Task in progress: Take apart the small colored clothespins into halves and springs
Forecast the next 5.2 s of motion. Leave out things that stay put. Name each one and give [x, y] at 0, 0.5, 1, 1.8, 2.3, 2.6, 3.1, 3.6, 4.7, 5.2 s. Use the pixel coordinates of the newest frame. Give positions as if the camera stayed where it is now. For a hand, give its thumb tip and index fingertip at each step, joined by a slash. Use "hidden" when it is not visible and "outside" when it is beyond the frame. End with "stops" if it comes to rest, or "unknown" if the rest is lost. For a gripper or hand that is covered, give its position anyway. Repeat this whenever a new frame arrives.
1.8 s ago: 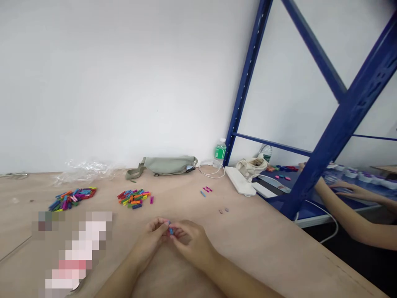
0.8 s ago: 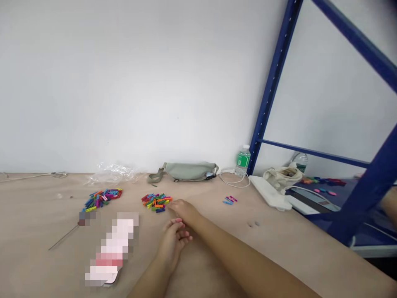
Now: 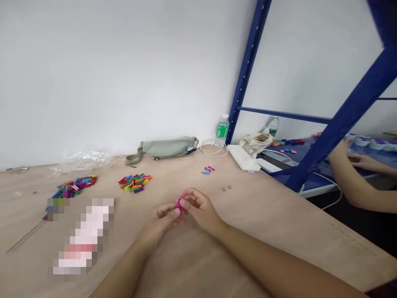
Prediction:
magenta clothespin half: [180, 204] [174, 207] [176, 211] [177, 217] [174, 226] [174, 217] [173, 211] [170, 209] [172, 205] [173, 206]
magenta clothespin half: [181, 205] [176, 207] [178, 211] [179, 218] [178, 225] [178, 218] [178, 218] [197, 181] [205, 171] [205, 171]
left hand: [180, 210]/[184, 206] [176, 209]/[176, 203] [177, 211]/[179, 208] [178, 211]/[182, 219] [178, 214]/[182, 217] [175, 207]/[183, 208] [173, 209]/[177, 205] [169, 205]/[171, 200] [167, 202]/[167, 199] [167, 202]/[168, 199]
right hand: [182, 200]/[181, 196] [180, 213]/[178, 202] [179, 216]/[186, 223] [179, 224]/[187, 239] [181, 231]/[189, 240] [180, 222]/[188, 235] [180, 222]/[186, 231] [199, 184]/[204, 191] [176, 203]/[175, 201] [230, 184]/[227, 184]

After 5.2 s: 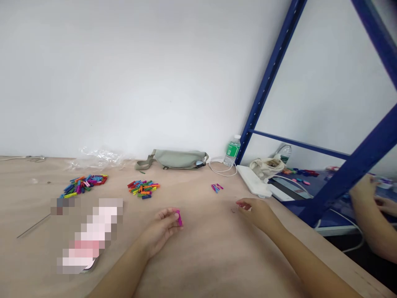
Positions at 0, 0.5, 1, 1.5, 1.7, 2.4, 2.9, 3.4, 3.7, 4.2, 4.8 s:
magenta clothespin half: [179, 219] [179, 218] [179, 219] [183, 221] [182, 214] [212, 187] stops
dark blue clothespin half: [146, 196] [146, 196] [146, 196] [146, 196] [146, 196] [146, 196] [144, 197] [177, 201] [192, 217] [190, 224] [189, 226]
dark blue clothespin half: hidden hidden hidden hidden hidden hidden [144, 198] [177, 200] [193, 217] [193, 224] [192, 226]
left hand: [178, 214]/[178, 210] [178, 214]/[178, 210] [178, 214]/[178, 209] [182, 218]/[182, 215] [181, 215]/[180, 211] [170, 209]/[170, 207] [170, 210]/[169, 209] [166, 203]/[171, 204] [180, 211]/[185, 210] [190, 223]/[191, 219] [189, 225]/[192, 226]
right hand: [240, 206]/[237, 205] [239, 200]/[238, 201] [239, 205]/[236, 202] [193, 229]/[189, 211] [189, 211]/[186, 212] [163, 193]/[162, 189] [147, 201]/[147, 197] [177, 201]/[178, 197] [197, 216]/[193, 212] [194, 231]/[192, 222] [193, 232]/[199, 244]

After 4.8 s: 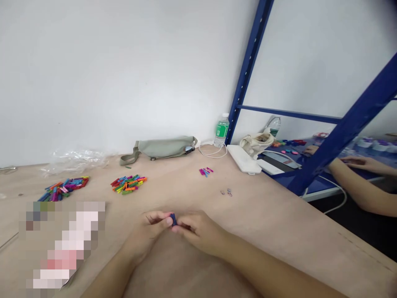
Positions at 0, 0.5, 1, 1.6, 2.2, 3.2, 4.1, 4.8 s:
dark blue clothespin half: [173, 219] [172, 227] [167, 212] [164, 207] [172, 224] [162, 215] [168, 220] [170, 210]
dark blue clothespin half: [174, 220] [175, 228] [190, 197] [196, 184] [201, 174] stops
left hand: [172, 219]/[176, 218] [172, 221]/[175, 219] [164, 207]/[168, 204] [159, 202]/[163, 199] [170, 214]/[172, 215] [160, 208]/[162, 209] [166, 210]/[170, 209] [167, 210]/[169, 207]
right hand: [177, 226]/[185, 236] [178, 236]/[177, 236] [189, 201]/[196, 210] [181, 185]/[184, 186] [177, 220]/[177, 229] [196, 199]/[200, 207] [175, 240]/[168, 222] [178, 217]/[173, 219]

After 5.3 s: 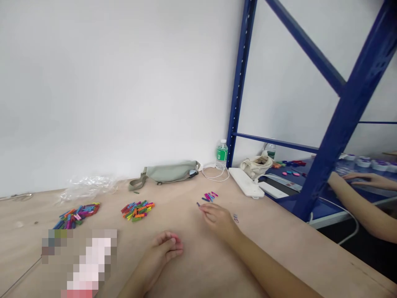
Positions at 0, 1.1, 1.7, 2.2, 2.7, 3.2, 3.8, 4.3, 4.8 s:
dark blue clothespin half: [199, 205] [219, 200] stops
orange clothespin half: hidden [151, 203] [178, 246] [179, 239] [179, 240] [179, 241] [182, 250] [183, 257] [182, 260]
orange clothespin half: hidden [152, 202] [177, 244] [176, 238] [177, 239] [177, 240] [179, 250] [180, 255] [180, 258]
left hand: [175, 238]/[177, 236] [172, 233]/[174, 233] [176, 237]/[181, 239] [179, 242]/[179, 233] [179, 240]/[182, 237] [178, 234]/[184, 245] [180, 242]/[185, 249] [180, 246]/[185, 259] [181, 244]/[185, 255]
right hand: [204, 211]/[198, 209] [155, 202]/[152, 196] [182, 244]/[182, 231] [182, 247]/[187, 247] [179, 246]/[186, 256] [179, 245]/[181, 256] [183, 258]/[190, 269] [183, 264]/[190, 276] [184, 267]/[193, 281]

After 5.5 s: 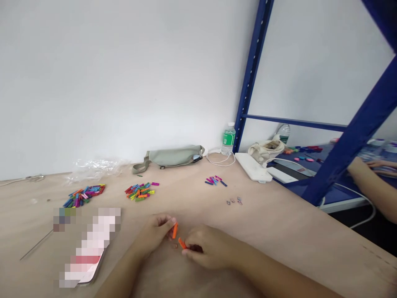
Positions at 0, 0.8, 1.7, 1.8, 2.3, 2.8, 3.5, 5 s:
orange clothespin half: [182, 243] [201, 188] stops
orange clothespin half: [175, 231] [175, 222] [200, 184] [203, 181] stops
left hand: [176, 216]/[178, 229] [172, 210]/[175, 218] [163, 206]/[166, 204] [160, 209]/[163, 203] [148, 208]/[147, 195] [147, 207]/[147, 197] [143, 206]/[147, 200] [180, 218]/[185, 213]
right hand: [187, 250]/[198, 257] [203, 186]/[207, 194] [184, 194]/[182, 191] [178, 211]/[176, 206] [184, 235]/[179, 238] [192, 273]/[172, 260] [209, 230]/[198, 217] [183, 225]/[190, 233]

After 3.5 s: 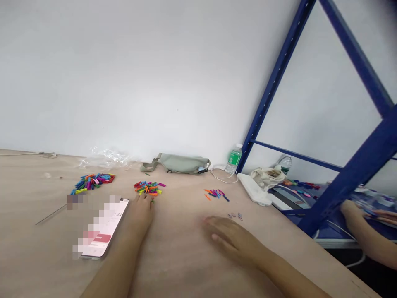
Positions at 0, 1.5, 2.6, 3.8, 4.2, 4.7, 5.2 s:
green clothespin half: hidden [190, 218] [190, 223] [181, 217] [182, 218] [187, 222] [188, 229]
green clothespin half: hidden [194, 216] [195, 221] [230, 212] [220, 196] [212, 193] [212, 193]
left hand: [152, 202]/[155, 198] [190, 217]/[194, 215] [195, 219]/[199, 231] [181, 210]/[183, 213] [182, 210]/[184, 213] [186, 215]/[188, 216] [189, 220]/[191, 222]
right hand: [216, 232]/[206, 220] [193, 224]/[198, 233] [191, 231]/[193, 246] [232, 215]/[236, 222] [220, 199]/[223, 205] [192, 224]/[189, 227] [195, 225]/[187, 233]

